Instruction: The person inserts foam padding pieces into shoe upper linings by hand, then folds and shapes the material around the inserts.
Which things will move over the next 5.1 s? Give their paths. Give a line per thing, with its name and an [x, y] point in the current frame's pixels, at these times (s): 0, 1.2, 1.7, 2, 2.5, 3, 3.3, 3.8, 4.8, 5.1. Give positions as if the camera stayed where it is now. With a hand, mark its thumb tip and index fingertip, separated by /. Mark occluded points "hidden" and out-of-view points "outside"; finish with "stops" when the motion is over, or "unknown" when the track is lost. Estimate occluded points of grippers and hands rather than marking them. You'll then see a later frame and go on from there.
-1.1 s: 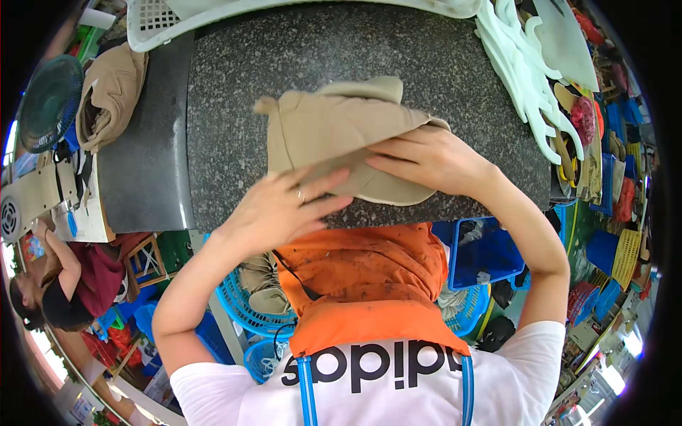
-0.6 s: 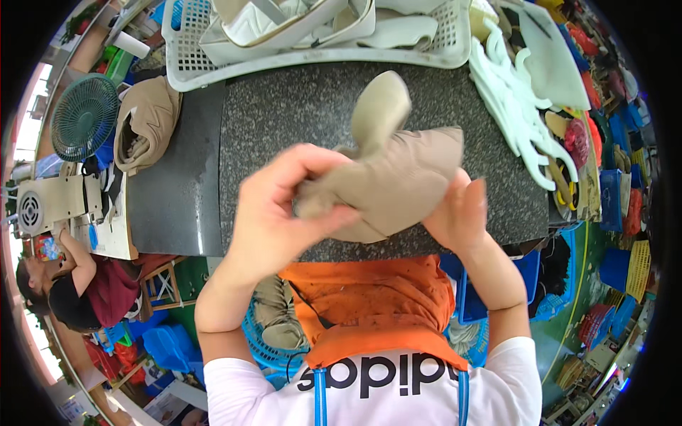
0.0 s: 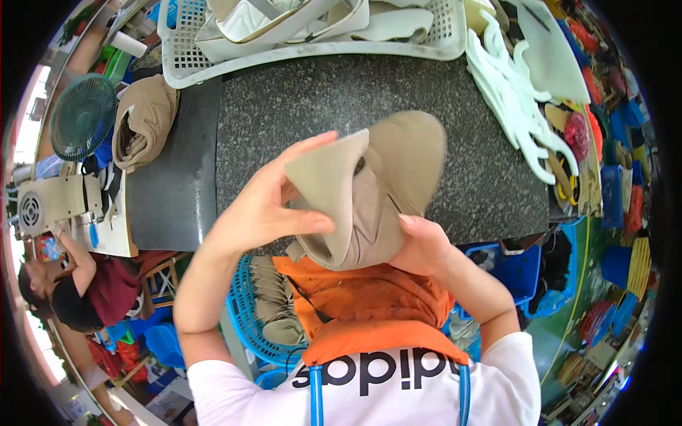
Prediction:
beige shoe upper: [371, 197] [413, 165] [425, 162] [440, 163] [439, 187] [432, 187] [438, 174] [432, 139] [363, 156] [362, 158]
left hand: [336, 220]/[341, 178] [374, 178]/[377, 169] [398, 205]/[396, 186] [391, 200]/[390, 182] [411, 211]/[409, 208] [405, 214]/[399, 216] [403, 202]/[399, 204] [376, 191]/[377, 167] [362, 167]/[366, 123] [336, 175]/[364, 157]
right hand: [397, 213]/[355, 189] [423, 194]/[418, 151] [442, 187]/[435, 143] [446, 185]/[442, 137] [439, 213]/[438, 153] [440, 191]/[434, 153] [437, 193]/[439, 153] [418, 182]/[432, 139] [397, 163]/[388, 146] [398, 179]/[380, 167]

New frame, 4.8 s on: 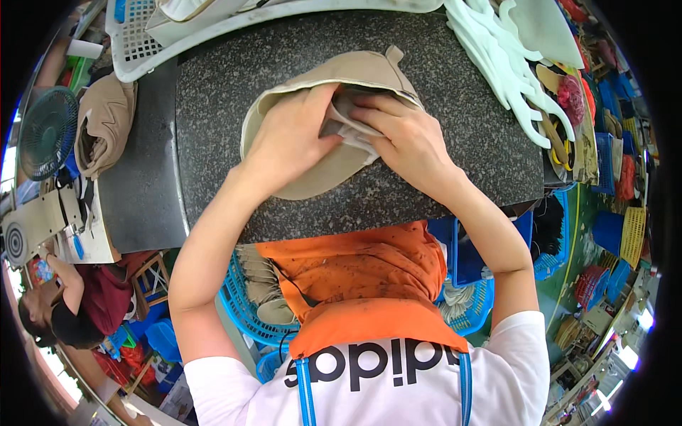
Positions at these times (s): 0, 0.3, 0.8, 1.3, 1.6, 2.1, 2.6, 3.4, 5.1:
beige shoe upper: [336, 122] [335, 125] [333, 121] [414, 95] [452, 112] [443, 98] [376, 96] [390, 100] [337, 134]
left hand: [336, 135]/[336, 86] [308, 147]/[337, 124] [368, 162]/[380, 124] [402, 165]/[401, 145] [422, 158]/[433, 140] [388, 128]/[353, 72] [417, 179]/[399, 134] [391, 205]/[389, 160] [330, 209]/[310, 197]
right hand: [375, 128]/[363, 110] [377, 145]/[356, 133] [395, 187]/[382, 166] [450, 167]/[459, 146] [464, 153]/[461, 147] [430, 164]/[454, 148] [424, 79]/[409, 101] [443, 44]/[415, 41] [369, 100]/[346, 89]

